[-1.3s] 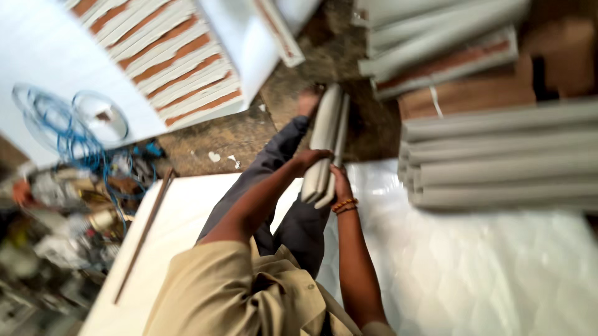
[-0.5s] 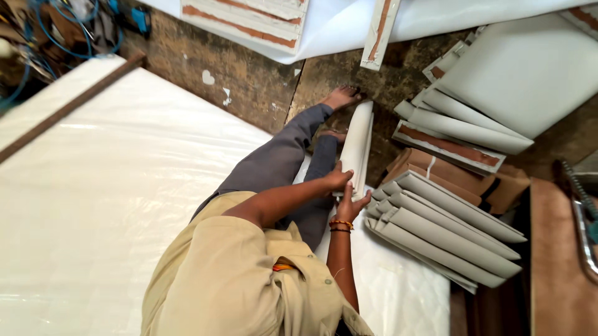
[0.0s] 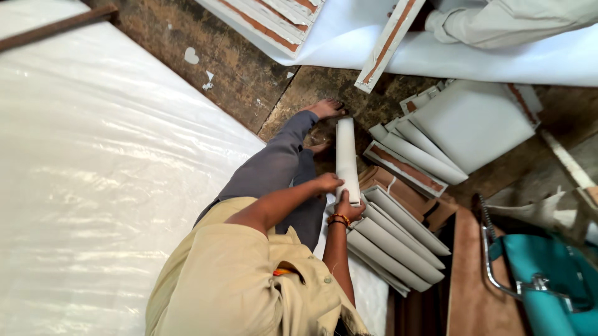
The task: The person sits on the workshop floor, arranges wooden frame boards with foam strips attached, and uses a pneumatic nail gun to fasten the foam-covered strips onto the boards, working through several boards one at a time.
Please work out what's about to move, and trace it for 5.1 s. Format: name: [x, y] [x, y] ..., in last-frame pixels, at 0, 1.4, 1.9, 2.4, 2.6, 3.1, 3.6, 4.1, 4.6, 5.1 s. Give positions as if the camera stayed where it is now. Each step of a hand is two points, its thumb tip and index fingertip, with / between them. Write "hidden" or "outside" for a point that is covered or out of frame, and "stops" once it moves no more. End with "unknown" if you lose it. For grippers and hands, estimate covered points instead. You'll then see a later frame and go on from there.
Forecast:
bundle of grey padded strips: [347, 161] hidden [287, 198] [276, 209] [281, 210] [295, 210] [295, 204] [295, 214] [291, 215] [285, 208]
left hand: [355, 178]/[348, 180] [160, 168]/[165, 166] [133, 171]/[142, 173] [105, 173]/[118, 170] [104, 168]/[118, 165] [111, 167]/[123, 163] [113, 168]/[125, 162] [110, 166]/[122, 162] [110, 165]/[123, 159] [100, 167]/[113, 161]
right hand: [349, 179]/[366, 192] [296, 241]/[327, 224] [287, 220]/[317, 204] [267, 221]/[305, 211] [275, 224]/[308, 215] [287, 219]/[320, 210] [289, 215]/[321, 210] [285, 221]/[318, 217] [284, 221]/[318, 217] [278, 218]/[311, 213]

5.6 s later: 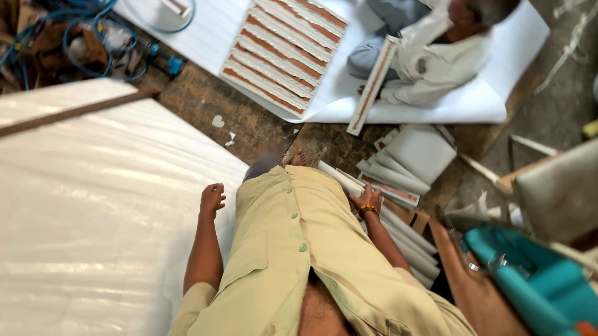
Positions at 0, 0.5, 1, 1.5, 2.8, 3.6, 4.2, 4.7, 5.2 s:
bundle of grey padded strips: [348, 184] [335, 160] [286, 94] outside outside outside outside stops
left hand: [226, 176]/[225, 178] [206, 158]/[208, 161] [110, 90]/[116, 96] [112, 45]/[120, 60] outside outside outside outside outside
right hand: [345, 193]/[364, 181] [329, 166]/[346, 154] [294, 103]/[319, 96] [262, 9]/[283, 1] outside outside outside outside outside

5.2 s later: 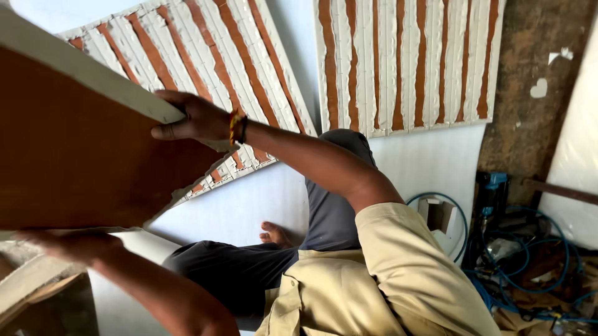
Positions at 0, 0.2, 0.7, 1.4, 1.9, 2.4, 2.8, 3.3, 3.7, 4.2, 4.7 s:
wide flat upholstered plywood board: [79, 149] [103, 117] [104, 103] [145, 105] [148, 112] [169, 108] [178, 108] [178, 109] [160, 123] [163, 132] [185, 111]
left hand: [12, 243]/[12, 207] [49, 198]/[77, 181] [73, 165]/[109, 183] [99, 144]/[123, 166] [108, 155]/[120, 174] [147, 156]/[148, 153] [194, 152]/[170, 146] [218, 142]/[168, 117] [141, 127]/[130, 144] [111, 135]/[132, 154] [116, 122]/[143, 138]
right hand: [153, 138]/[148, 114] [172, 126]/[189, 111] [180, 121]/[210, 103] [198, 107]/[226, 92] [191, 121]/[228, 97] [194, 106]/[230, 97] [196, 107]/[212, 110] [237, 110]/[244, 98] [258, 111]/[259, 92] [260, 94]/[260, 72] [281, 84]/[287, 60]

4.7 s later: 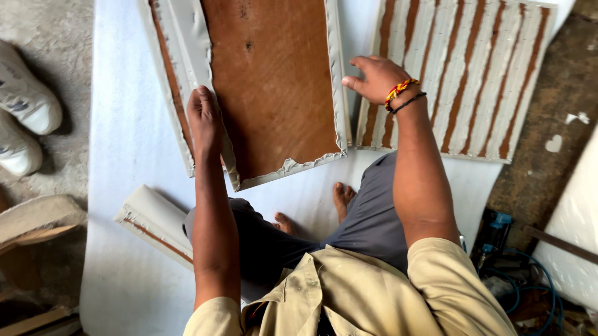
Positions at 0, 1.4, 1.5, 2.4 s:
wide flat upholstered plywood board: [269, 79] [267, 52] [262, 43] [299, 39]
ribbed panel of padded strips: [458, 75] [425, 108] [428, 103] [449, 99]
left hand: [199, 74]/[214, 97] [207, 69]/[202, 74] [203, 74]/[200, 78] [250, 91]/[240, 98]
right hand: [343, 81]/[352, 61] [437, 148]/[415, 152] [433, 146]/[417, 151] [480, 139]/[458, 133]

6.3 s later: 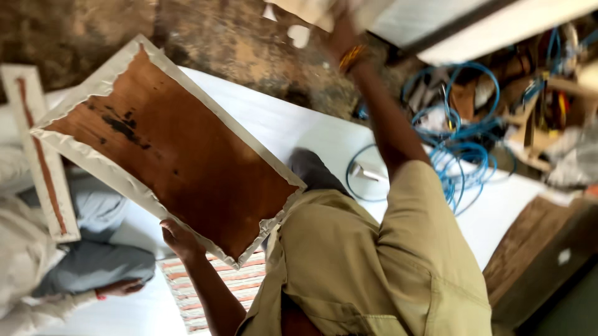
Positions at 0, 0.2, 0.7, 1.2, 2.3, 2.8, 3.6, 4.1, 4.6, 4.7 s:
wide flat upholstered plywood board: [173, 149] [185, 129] [300, 127] [388, 75] [484, 8] [467, 17] [477, 5] [459, 12] stops
ribbed panel of padded strips: [322, 9] outside stops
ribbed panel of padded strips: [220, 289] [220, 289] [220, 289] [220, 289] [220, 289] [220, 289] [220, 289] [220, 289] [220, 289] [158, 224]
left hand: [158, 219]/[171, 212] [168, 194]/[177, 188] [246, 121]/[257, 129] [353, 31]/[359, 45] [366, 41]/[356, 38] [275, 143]/[262, 146] [254, 193]/[252, 194] [269, 237]/[263, 236] [166, 304]/[149, 317] [160, 289]/[147, 287]
right hand: [305, 19]/outside [290, 142]/[287, 122] [370, 177]/[367, 147] [437, 97]/[462, 68] outside outside outside [393, 26]/outside [261, 218]/[250, 206] [252, 232]/[238, 216]

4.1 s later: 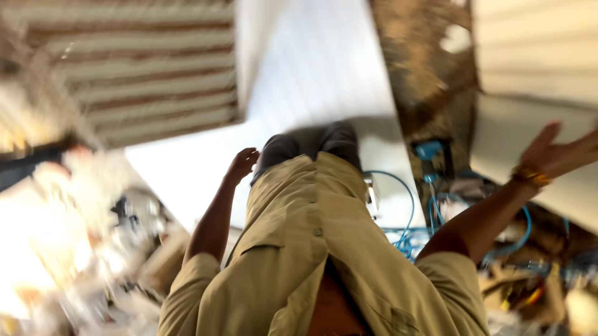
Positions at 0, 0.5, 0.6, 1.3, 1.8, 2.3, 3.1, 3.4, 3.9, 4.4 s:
ribbed panel of padded strips: [140, 70] [140, 70] [149, 66] outside outside outside outside outside outside outside
single narrow padded strip: outside outside outside outside outside outside outside outside [226, 79] [224, 75]
left hand: [260, 148]/[257, 144] [145, 108]/[123, 103] [152, 92]/[143, 81] [212, 30]/[195, 2] [355, 16]/outside [407, 66]/[378, 12] outside [551, 25]/outside [283, 120]/[273, 112] [290, 114]/[287, 110]
right hand: [531, 109]/[578, 102] [273, 129]/[275, 113] [257, 131]/[260, 108] [271, 105]/[265, 89] [401, 115]/[407, 91] [446, 162]/[453, 133] [589, 105]/outside outside outside [592, 41]/outside

